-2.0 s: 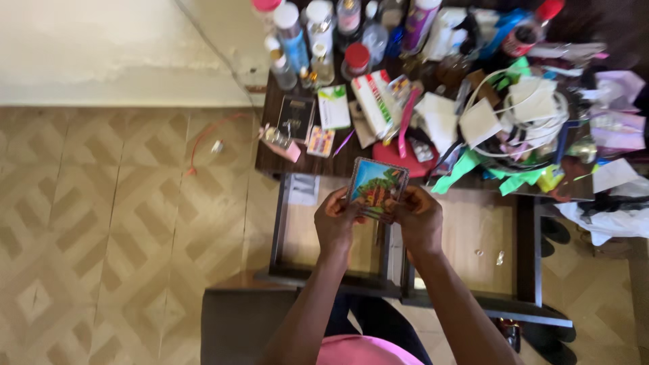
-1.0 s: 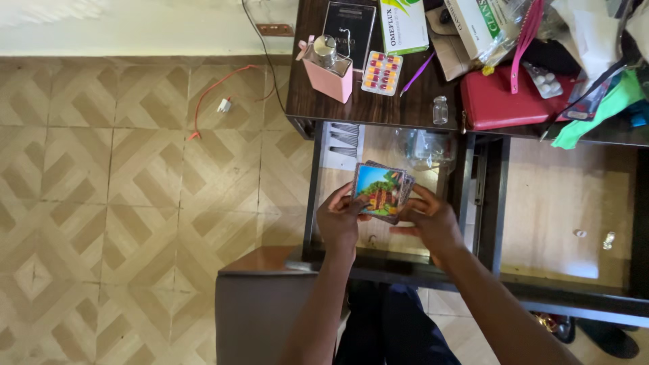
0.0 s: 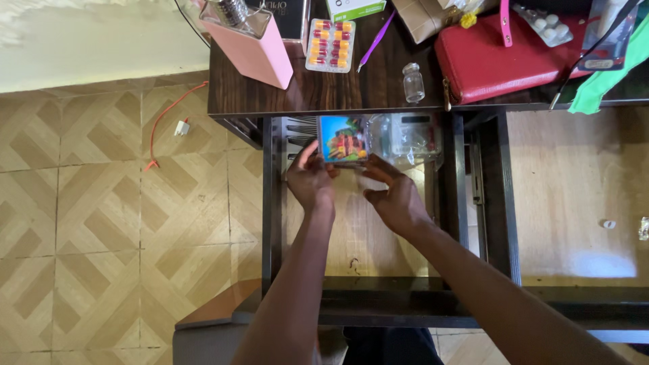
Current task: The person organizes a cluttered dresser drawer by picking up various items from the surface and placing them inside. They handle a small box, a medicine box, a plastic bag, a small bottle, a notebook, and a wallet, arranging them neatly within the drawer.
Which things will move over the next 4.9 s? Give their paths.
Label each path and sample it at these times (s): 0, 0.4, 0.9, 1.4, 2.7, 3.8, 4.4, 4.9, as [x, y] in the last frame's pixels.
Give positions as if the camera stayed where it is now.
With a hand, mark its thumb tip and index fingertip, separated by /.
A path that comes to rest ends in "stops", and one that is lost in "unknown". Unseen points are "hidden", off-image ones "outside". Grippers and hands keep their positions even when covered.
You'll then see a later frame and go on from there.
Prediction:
stack of colorful picture cards: [344, 140] [330, 141] [312, 139] [293, 140] [288, 140] stops
left hand: [324, 161]/[318, 141] [304, 157]/[304, 146] [286, 165]/[288, 150] [289, 163]/[297, 158] [308, 181]/[294, 168] [577, 96]/[555, 48] [521, 4]/outside outside/[377, 0]
right hand: [371, 197]/[376, 159] [361, 189]/[356, 163] [339, 169]/[341, 139] [331, 166]/[326, 141] [344, 180]/[337, 150] outside outside outside

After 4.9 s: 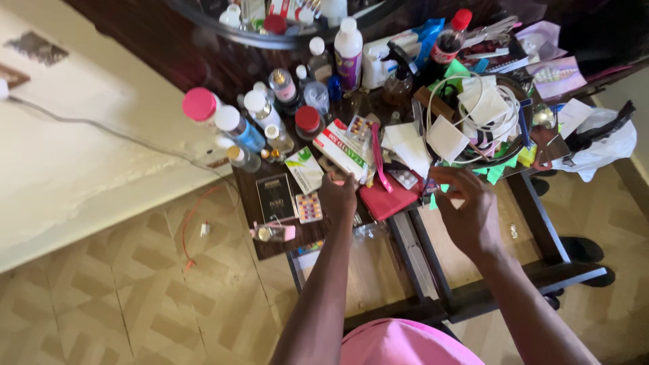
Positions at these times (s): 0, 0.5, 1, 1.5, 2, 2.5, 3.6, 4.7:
red and green Clansyd medicine box: [344, 151] [336, 149] [359, 190] [409, 242] [417, 215] [406, 219] [435, 203] [426, 208]
white and green Omeflux medicine box: [305, 169] [305, 169] [305, 169] [305, 169] [305, 169] [304, 162] [404, 211] [389, 215]
left hand: [352, 174]/[331, 173] [342, 166]/[333, 169] [352, 219]/[344, 204] [394, 284]/[368, 251] [331, 206]/[317, 201] [328, 174]/[293, 160] [399, 246]/[388, 199] [370, 225]/[355, 196]
right hand: [438, 191]/[431, 170] [426, 208]/[420, 183] [414, 226]/[413, 202] [429, 256]/[427, 242] [423, 234]/[432, 218] [416, 234]/[417, 223] [440, 217]/[424, 219] [421, 230]/[414, 210]

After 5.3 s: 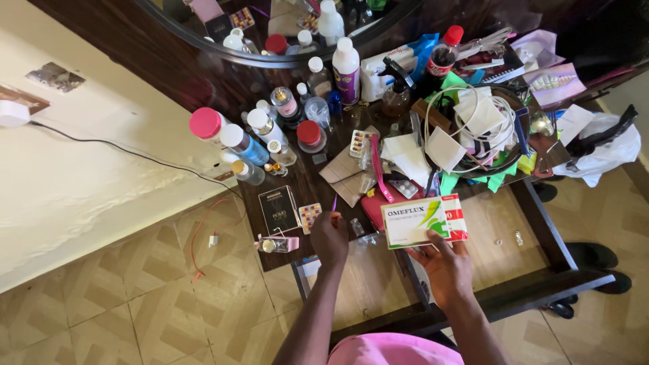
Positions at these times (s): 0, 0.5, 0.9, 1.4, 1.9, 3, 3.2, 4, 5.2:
red and green Clansyd medicine box: [446, 218] [463, 224] [439, 240] [387, 287] [395, 286] [391, 283] [389, 289] stops
white and green Omeflux medicine box: [415, 222] [431, 227] [409, 249] [368, 295] [380, 295] [393, 296] [397, 300] stops
blister pack of capsules: [360, 144] [360, 144] [360, 144] [360, 144] [360, 144] [360, 144] [360, 144] [356, 137] [388, 293]
left hand: [341, 217]/[338, 216] [391, 194]/[387, 193] [396, 257]/[380, 233] [361, 304]/[344, 284] [372, 302]/[358, 282] [383, 299]/[383, 286] [385, 287]/[379, 277] [352, 139]/[343, 125] [382, 293]/[384, 284]
right hand: [433, 235]/[434, 225] [448, 240]/[448, 232] [429, 258]/[427, 250] [435, 296]/[430, 286] [426, 315]/[423, 297] [423, 304]/[420, 290] [425, 294]/[421, 281] [412, 212]/[406, 197] [434, 295]/[428, 285]

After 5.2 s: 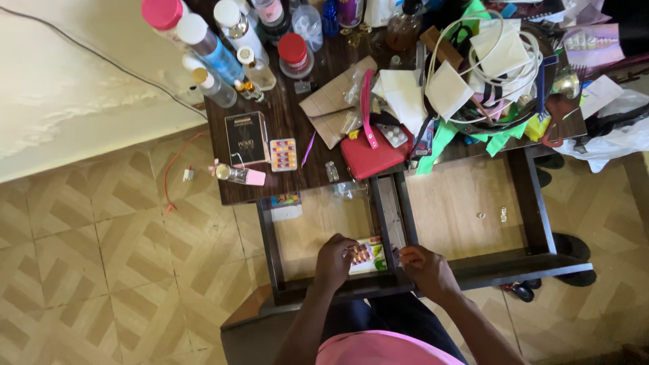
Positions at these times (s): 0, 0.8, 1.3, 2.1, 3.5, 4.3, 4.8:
blister pack of capsules: [359, 254] [376, 268] stops
clear zip bag with small items: [354, 93] [354, 93] [354, 93] [344, 88] [423, 136] [403, 186] [403, 181]
left hand: [353, 253]/[356, 245] [369, 258]/[365, 237] [359, 158]/[356, 142] [340, 97]/[342, 91] [408, 170]/[403, 157] [395, 196]/[376, 171] [349, 157]/[346, 149]
right hand: [406, 265]/[403, 253] [405, 254]/[404, 240] [391, 197]/[390, 182] [389, 209]/[389, 195] [442, 166]/[445, 141] [409, 211]/[407, 195] [402, 203]/[405, 194]

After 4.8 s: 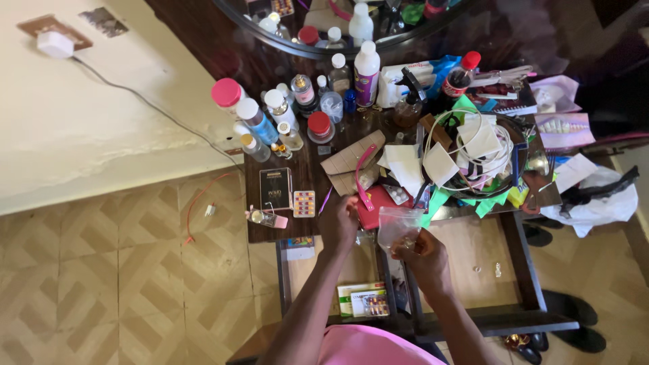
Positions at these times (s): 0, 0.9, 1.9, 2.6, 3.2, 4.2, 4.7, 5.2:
clear zip bag with small items: [399, 230] [393, 249] [393, 217] [381, 226] [380, 224] [374, 225] stops
small crumpled clear packet: hidden [350, 172] [369, 210] [370, 215] [368, 205] hidden hidden hidden
left hand: [356, 207]/[355, 200] [348, 170]/[351, 172] [373, 219]/[369, 207] [376, 218]/[372, 216] [363, 198]/[367, 194] [376, 208]/[374, 209] [379, 220]/[378, 214] [377, 219]/[372, 218]
right hand: [397, 248]/[400, 241] [388, 268]/[392, 257] [396, 229]/[395, 226] [378, 243]/[379, 235] [379, 233]/[379, 228] [378, 232]/[381, 227] [375, 227]/[371, 214] [379, 223]/[373, 209]

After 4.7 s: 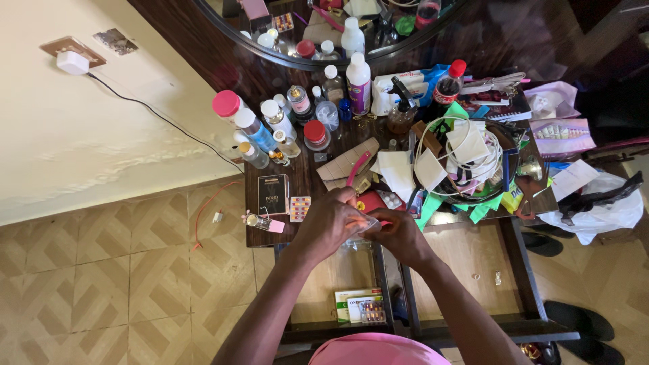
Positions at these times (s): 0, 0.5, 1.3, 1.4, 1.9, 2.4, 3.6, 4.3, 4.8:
clear zip bag with small items: [361, 229] [361, 227] [368, 229] [370, 234] [349, 265] [329, 280] [348, 283] [312, 249] [305, 234]
left hand: [365, 227]/[363, 220] [362, 225]/[359, 224] [365, 239]/[364, 226] [363, 236]/[362, 229] [342, 266]/[339, 263] [319, 284]/[315, 283] [342, 294]/[345, 291] [311, 261]/[305, 256] [296, 247]/[298, 245]
right hand: [364, 234]/[360, 221] [366, 230]/[361, 215] [381, 222]/[381, 218] [378, 227]/[380, 222] [357, 262]/[358, 255] [339, 282]/[343, 274] [358, 295]/[361, 276] [332, 280]/[330, 260] [340, 270]/[335, 252]

